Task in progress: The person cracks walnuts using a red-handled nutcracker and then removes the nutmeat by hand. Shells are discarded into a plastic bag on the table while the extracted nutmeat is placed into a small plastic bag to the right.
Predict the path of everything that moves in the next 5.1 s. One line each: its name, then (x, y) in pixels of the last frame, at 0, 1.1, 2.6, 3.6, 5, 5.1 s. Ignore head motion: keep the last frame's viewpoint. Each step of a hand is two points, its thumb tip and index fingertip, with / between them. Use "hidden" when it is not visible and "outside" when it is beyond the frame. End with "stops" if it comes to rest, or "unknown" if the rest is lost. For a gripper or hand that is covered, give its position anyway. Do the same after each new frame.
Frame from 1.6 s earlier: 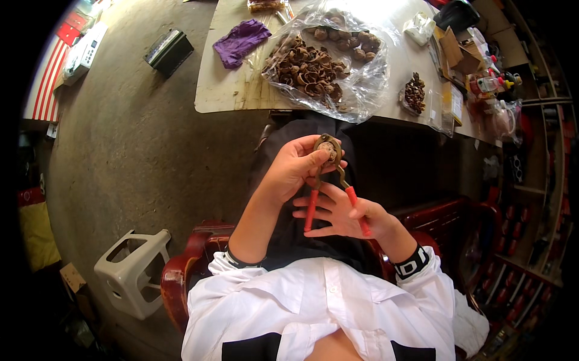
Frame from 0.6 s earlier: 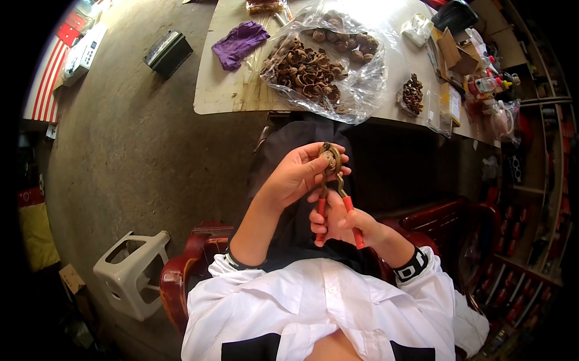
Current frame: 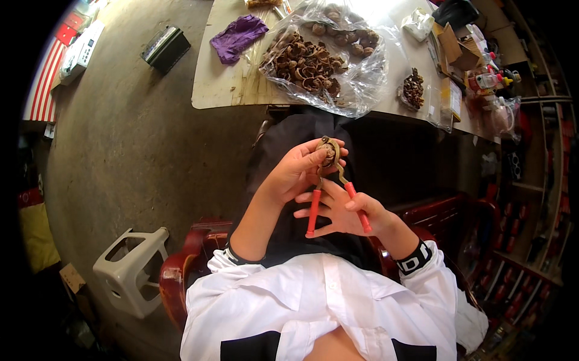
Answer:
red-handled nutcracker: (332, 182) (317, 180) (317, 162) stops
brown walnut: (327, 154) (283, 120) (323, 68) (326, 73) (332, 73) (333, 74)
left hand: (323, 147)/(340, 142) (263, 115)/(289, 113) (320, 64)/(324, 61) (317, 65)/(331, 67) (334, 70)/(335, 64) (334, 70)/(336, 66)
right hand: (344, 206)/(308, 181) (336, 219)/(322, 201) (327, 80)/(330, 72) (331, 76)/(340, 63) (336, 80)/(341, 74) (336, 80)/(341, 75)

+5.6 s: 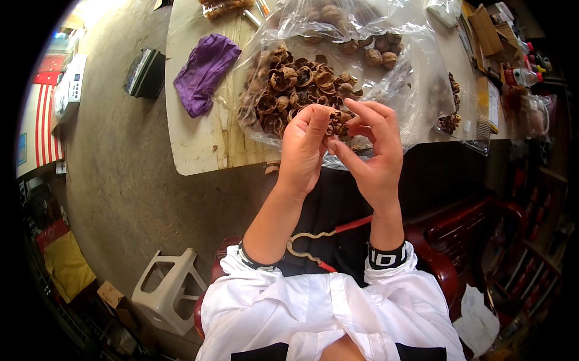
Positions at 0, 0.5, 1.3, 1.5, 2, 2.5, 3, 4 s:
brown walnut: (337, 124) (353, 119) (357, 126) (361, 128) (360, 136) (377, 128) (377, 136) (367, 150)
left hand: (317, 108)/(338, 115) (341, 118)/(349, 109) (345, 123)/(350, 115) (352, 126)/(354, 114) (352, 130)/(359, 119) (325, 114)/(345, 113) (362, 144)/(364, 123) (357, 148)/(355, 140)
right hand: (339, 138)/(349, 107) (353, 132)/(366, 106) (356, 138)/(364, 118) (358, 137)/(368, 119) (362, 140)/(369, 132) (394, 128)/(376, 109) (394, 138)/(378, 120) (367, 160)/(369, 131)

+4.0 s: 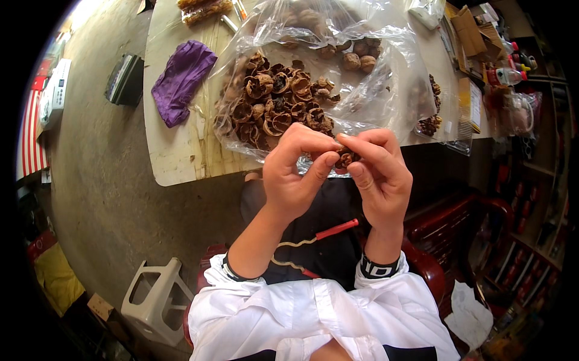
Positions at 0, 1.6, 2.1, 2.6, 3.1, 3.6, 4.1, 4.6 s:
brown walnut: (345, 157) (351, 148) (452, 142) hidden hidden hidden hidden hidden
brown walnut: (351, 61) (351, 61) (351, 61) (351, 61) (354, 61) (326, 98) (279, 165) (220, 233)
left hand: (334, 155)/(332, 147) (347, 165)/(332, 144) (326, 144)/(318, 152) (307, 121)/(306, 116) (338, 72)/(348, 56) (323, 79)/(334, 62) (277, 164)/(270, 135) (222, 227)/(210, 205)
right hand: (345, 167)/(346, 138) (359, 164)/(365, 127) (458, 145)/(459, 135) (449, 149)/(448, 144) (313, 269)/(323, 259) (311, 275)/(321, 258) (311, 269)/(318, 258) (461, 127)/(470, 126)

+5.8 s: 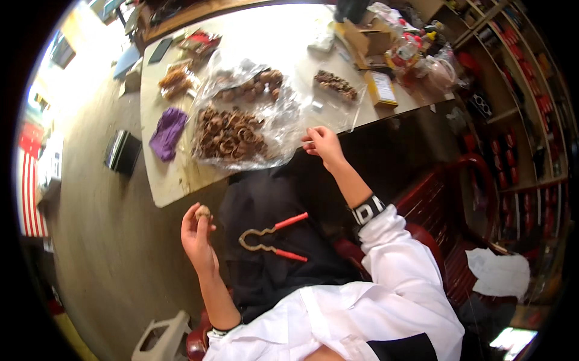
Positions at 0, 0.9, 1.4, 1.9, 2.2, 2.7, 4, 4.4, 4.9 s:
red-handled nutcracker: (274, 239) (276, 244) (276, 248) (277, 255) (276, 258) (274, 252) (267, 247) (270, 251) (272, 246)
brown walnut: (204, 214) (204, 239) (239, 245) (255, 239) (257, 241) (250, 233) (242, 230) (241, 235) (247, 229)
left hand: (202, 215)/(196, 203) (216, 239)/(211, 216) (255, 245)/(239, 230) (268, 240)/(254, 228) (267, 243)/(254, 229) (251, 230)/(257, 213) (260, 226)/(251, 202) (257, 232)/(253, 205) (248, 226)/(256, 204)
right hand: (308, 130)/(307, 137) (294, 253)/(294, 247) (297, 262)/(289, 263) (292, 276)/(297, 277) (295, 280)/(297, 281) (289, 268)/(269, 260) (293, 266)/(256, 265) (289, 273)/(268, 271) (288, 271)/(265, 266)

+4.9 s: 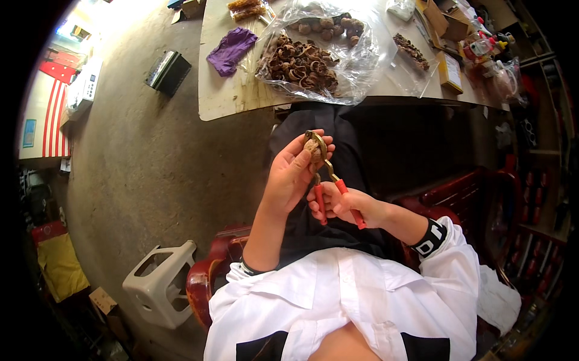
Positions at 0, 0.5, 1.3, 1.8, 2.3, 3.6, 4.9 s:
red-handled nutcracker: (327, 179) (326, 181) (322, 175) (327, 182) (328, 189) (321, 196) (321, 196)
brown walnut: (313, 149) (314, 152) (312, 143) (315, 149) (315, 162) (321, 107) (319, 84)
left hand: (309, 150)/(319, 132) (309, 151)/(322, 138) (305, 144)/(316, 130) (309, 149)/(324, 135) (312, 163)/(325, 148) (323, 116)/(324, 93) (317, 82)/(320, 76)
right hand: (335, 212)/(309, 201) (342, 210)/(299, 199) (335, 210)/(296, 197) (329, 212)/(316, 202) (336, 221)/(307, 203) (329, 103)/(328, 107) (326, 80)/(319, 89)

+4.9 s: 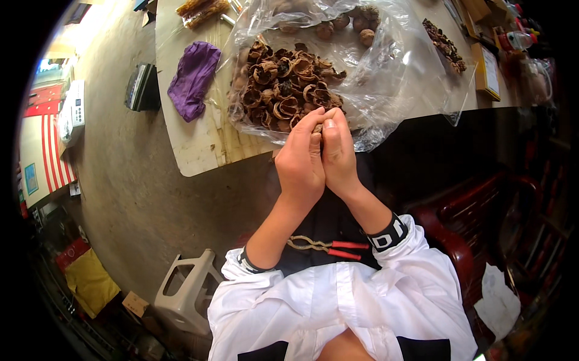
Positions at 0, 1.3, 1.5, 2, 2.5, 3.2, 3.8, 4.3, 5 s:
brown walnut: (318, 128) (308, 114) (322, 114) (326, 126) (319, 133) (321, 106) (327, 113) (322, 114) (315, 109)
left hand: (315, 130)/(320, 115) (286, 102)/(289, 84) (307, 110)/(315, 97) (310, 118)/(321, 106) (286, 115)/(306, 111) (318, 119)/(316, 94) (323, 121)/(324, 97) (317, 120)/(324, 97) (310, 117)/(310, 95)
right hand: (328, 120)/(319, 129) (313, 118)/(307, 101) (317, 120)/(318, 109) (317, 131)/(325, 114) (315, 140)/(319, 118) (343, 101)/(330, 93) (335, 108)/(333, 108) (338, 105)/(338, 96) (326, 110)/(326, 97)

